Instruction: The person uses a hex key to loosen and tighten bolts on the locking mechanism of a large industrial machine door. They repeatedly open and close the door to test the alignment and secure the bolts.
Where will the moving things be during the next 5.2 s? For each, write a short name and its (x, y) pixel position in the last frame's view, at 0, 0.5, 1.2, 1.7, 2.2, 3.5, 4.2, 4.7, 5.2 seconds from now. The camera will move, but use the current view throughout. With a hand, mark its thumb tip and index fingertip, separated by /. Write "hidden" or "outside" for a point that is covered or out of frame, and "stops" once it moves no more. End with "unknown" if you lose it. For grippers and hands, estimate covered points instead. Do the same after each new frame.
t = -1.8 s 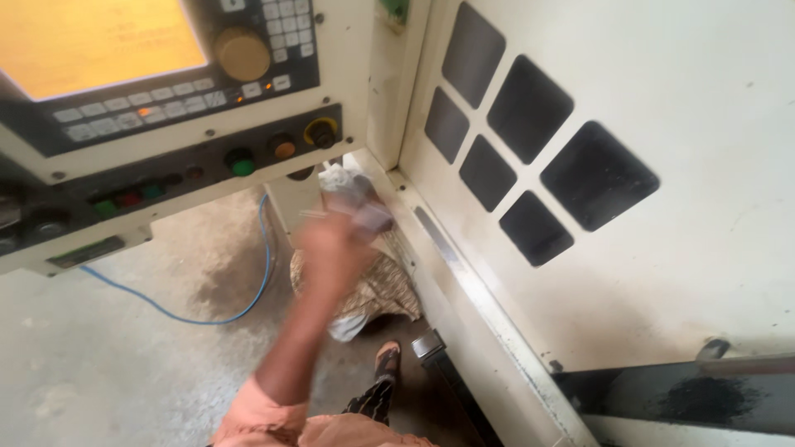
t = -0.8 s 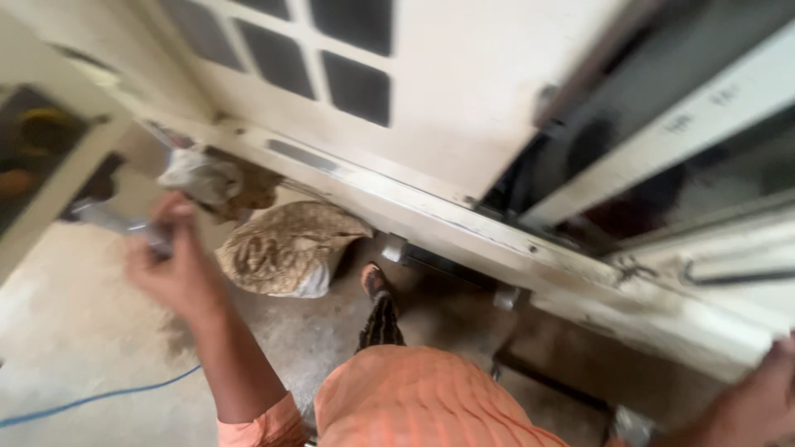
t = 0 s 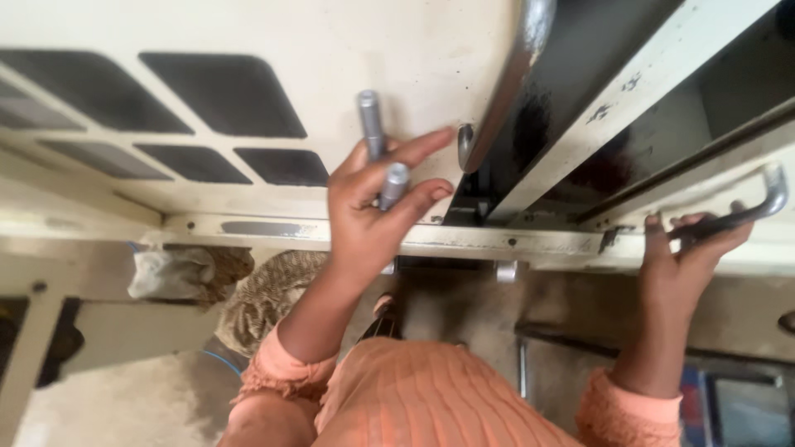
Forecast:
machined steel rod: (373, 130) (374, 86) (379, 88) (397, 82) (413, 89) outside hidden hidden hidden
machined steel rod: (393, 186) (388, 148) (392, 157) (409, 149) (423, 157) outside outside outside (224, 426)
cream sliding door with long handle: (286, 106) (281, 99) (286, 99) (297, 86) (305, 86) (228, 145) stops
cream sliding door with short handle: (727, 180) (747, 145) (753, 116) (740, 111) (732, 120) (533, 165) (564, 166) (626, 199) (645, 190)
left hand: (455, 185)/(439, 130) (459, 149)/(449, 117) (460, 155)/(450, 138) (463, 149)/(458, 140) (483, 156)/(475, 137) outside outside unknown
right hand: (652, 228)/(732, 206) (618, 222)/(697, 204) (552, 244)/(607, 201) (537, 242)/(600, 196) (530, 245)/(588, 200) (491, 209)/(493, 204) (516, 188)/(506, 181) (504, 240)/(500, 235) (492, 249)/(489, 244)

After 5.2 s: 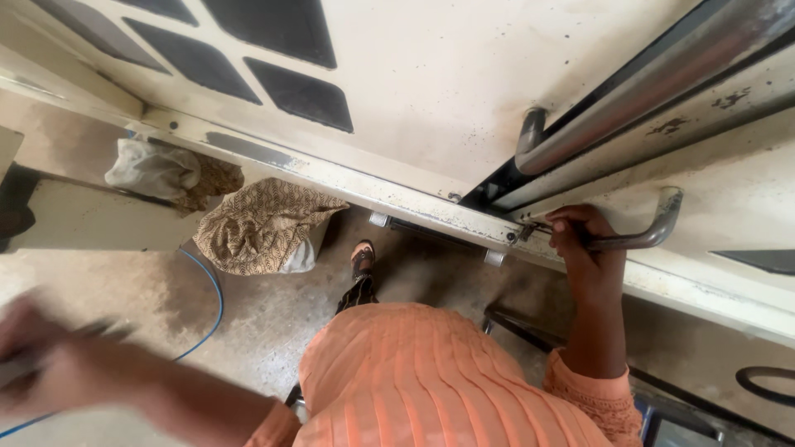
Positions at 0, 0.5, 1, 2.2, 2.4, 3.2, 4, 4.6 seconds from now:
machined steel rod: hidden (393, 230) (605, 326) (701, 403) (706, 409) (712, 404) stops
machined steel rod: (253, 336) (397, 264) (581, 346) outside outside outside outside outside
cream sliding door with short handle: (733, 205) (751, 200) (774, 242) stops
right hand: (556, 227)/(554, 221) (576, 256)/(596, 233) (533, 333)/(541, 312) outside outside outside outside outside

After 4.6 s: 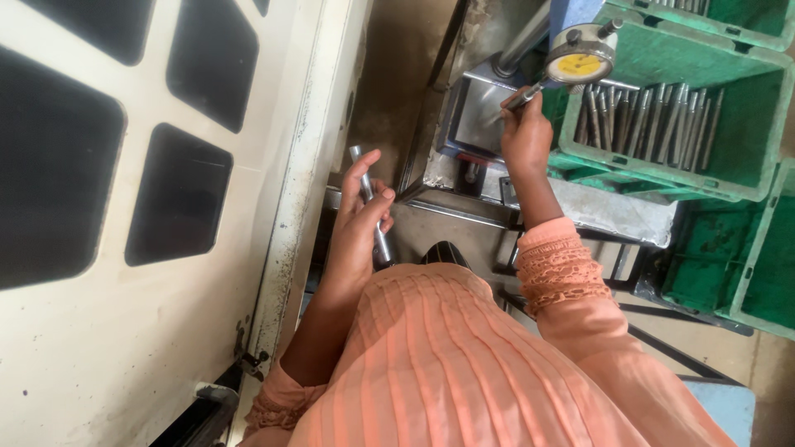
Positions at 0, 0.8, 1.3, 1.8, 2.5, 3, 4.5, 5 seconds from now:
machined steel rod: (370, 205) hidden hidden hidden (320, 214) (323, 178) (366, 200) (426, 231)
machined steel rod: (515, 104) (508, 94) (493, 83) (517, 115) (503, 128) (519, 134) (402, 156) (366, 192)
cream sliding door with short handle: (137, 137) (137, 137) (137, 137) (148, 189) (39, 203) stops
left hand: (390, 196)/(376, 155) (113, 361)/(82, 340) unknown
right hand: (507, 111)/(518, 97) (491, 100)/(506, 84) (482, 96)/(505, 71) (498, 127)/(517, 103) (490, 140)/(499, 125) (503, 140)/(512, 125) (420, 195)/(423, 161) (421, 210)/(402, 218)

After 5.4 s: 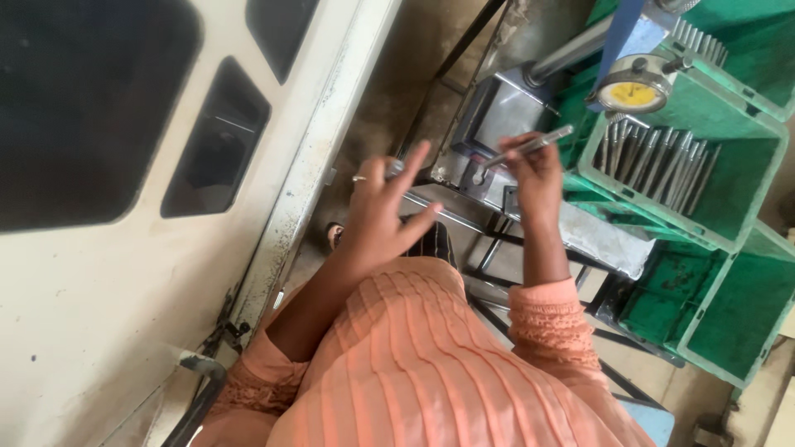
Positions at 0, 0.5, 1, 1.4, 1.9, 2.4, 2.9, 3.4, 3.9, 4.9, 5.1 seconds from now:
machined steel rod: (528, 147) (542, 146) (544, 129) (546, 120) (548, 116) (545, 114) (514, 137) (413, 194) (492, 207) (490, 224) (480, 229)
machined steel rod: (393, 169) (368, 158) (367, 156) (361, 160) (355, 162) (357, 164) (366, 182) (404, 196) (508, 206) (528, 207) (514, 210)
black U-shaped snap gauge: (477, 176) (477, 176) (477, 176) (477, 176) (477, 176) (477, 176) (477, 176) (477, 176) (436, 173) (513, 227) (525, 231)
left hand: (437, 209)/(422, 146) (414, 183)/(402, 132) (411, 181)/(401, 133) (406, 184)/(395, 136) (400, 185)/(389, 138) (400, 186)/(391, 141) (403, 182)/(329, 127) (422, 193)/(419, 187) (439, 199)/(429, 164) (517, 264)/(504, 212) (520, 274)/(504, 209)
right hand: (509, 155)/(518, 143) (526, 148)/(536, 139) (528, 131)/(538, 122) (531, 121)/(540, 113) (533, 118)/(541, 110) (529, 117)/(538, 109) (494, 145)/(506, 124) (434, 214)/(419, 209) (493, 212)/(486, 215) (513, 227)/(516, 221) (508, 229)/(511, 214)

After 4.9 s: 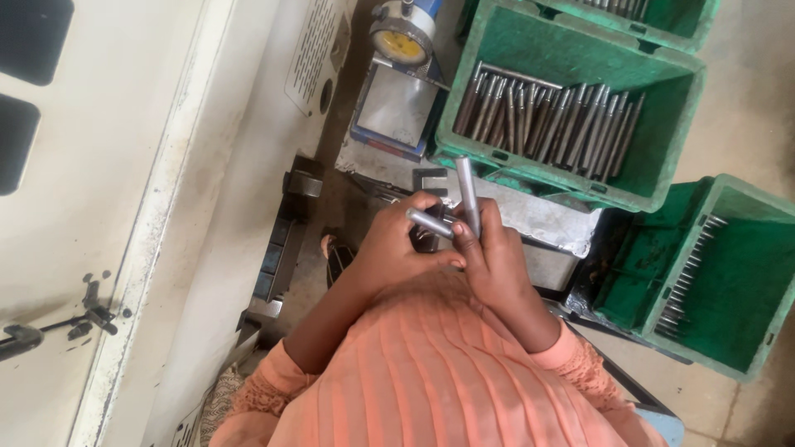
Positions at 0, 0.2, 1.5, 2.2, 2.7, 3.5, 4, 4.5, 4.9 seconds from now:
machined steel rod: (434, 226) (426, 233) (434, 284) (570, 231) (461, 238) (465, 221) (460, 222) (512, 247) (455, 273)
machined steel rod: (468, 201) (455, 206) (446, 234) (607, 185) (477, 198) (505, 190) (507, 180) (541, 193) (470, 216)
black U-shaped snap gauge: (429, 233) (415, 243) (501, 336) (420, 158) (463, 167) stops
black U-shaped snap gauge: (430, 181) (430, 181) (430, 181) (430, 181) (443, 181) (579, 257) (587, 257) (523, 228) (608, 264)
left hand: (464, 263)/(443, 212) (466, 273)/(437, 211) (458, 268)/(450, 201) (365, 177)/(367, 151) (408, 189)/(409, 175) (490, 267)/(483, 193) (503, 268)/(482, 197) (467, 237)/(449, 180) (486, 269)/(487, 198)
right hand: (456, 224)/(461, 217) (452, 228)/(455, 210) (463, 252)/(459, 250) (599, 215)/(579, 225) (482, 223)/(476, 235) (495, 218)/(498, 207) (502, 215)/(496, 204) (552, 223)/(523, 219) (489, 240)/(474, 230)

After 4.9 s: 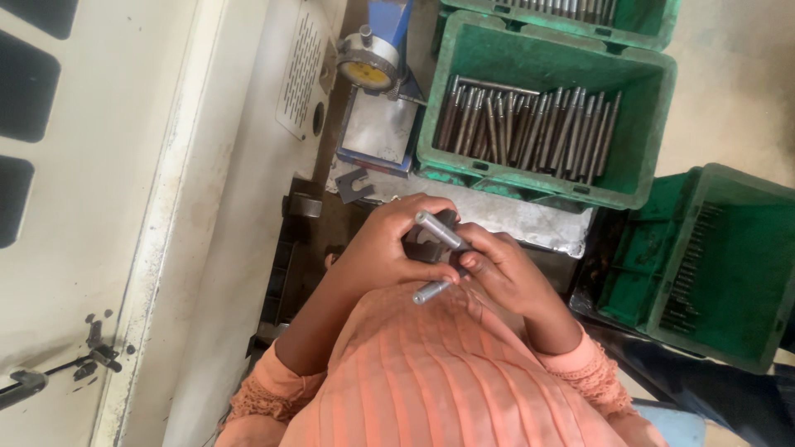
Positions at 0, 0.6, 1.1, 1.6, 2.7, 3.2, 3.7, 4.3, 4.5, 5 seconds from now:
machined steel rod: (434, 291) (426, 296) (433, 296) (428, 293) (430, 293) (426, 293) (427, 296) (515, 263) (543, 243) (541, 193)
machined steel rod: (445, 233) (446, 238) (442, 234) (446, 238) (442, 237) (438, 236) (427, 235) (543, 205) (580, 186) (566, 163)
black U-shaped snap gauge: (430, 246) (437, 247) (432, 245) (435, 245) (434, 245) (433, 243) (434, 246) (406, 220) (433, 196) (432, 179)
left hand: (456, 283)/(453, 214) (464, 289)/(461, 220) (462, 286)/(457, 215) (466, 284)/(461, 214) (467, 285)/(460, 207) (467, 281)/(457, 207) (467, 288)/(457, 218) (413, 234)/(403, 198) (425, 218)/(430, 184) (424, 193)/(424, 171)
right hand: (464, 256)/(450, 247) (457, 259)/(456, 247) (456, 255)/(454, 246) (455, 262)/(461, 247) (453, 258)/(470, 249) (453, 259)/(462, 249) (448, 257)/(442, 251) (557, 233)/(525, 238) (590, 222)/(551, 231) (566, 191)/(552, 195)

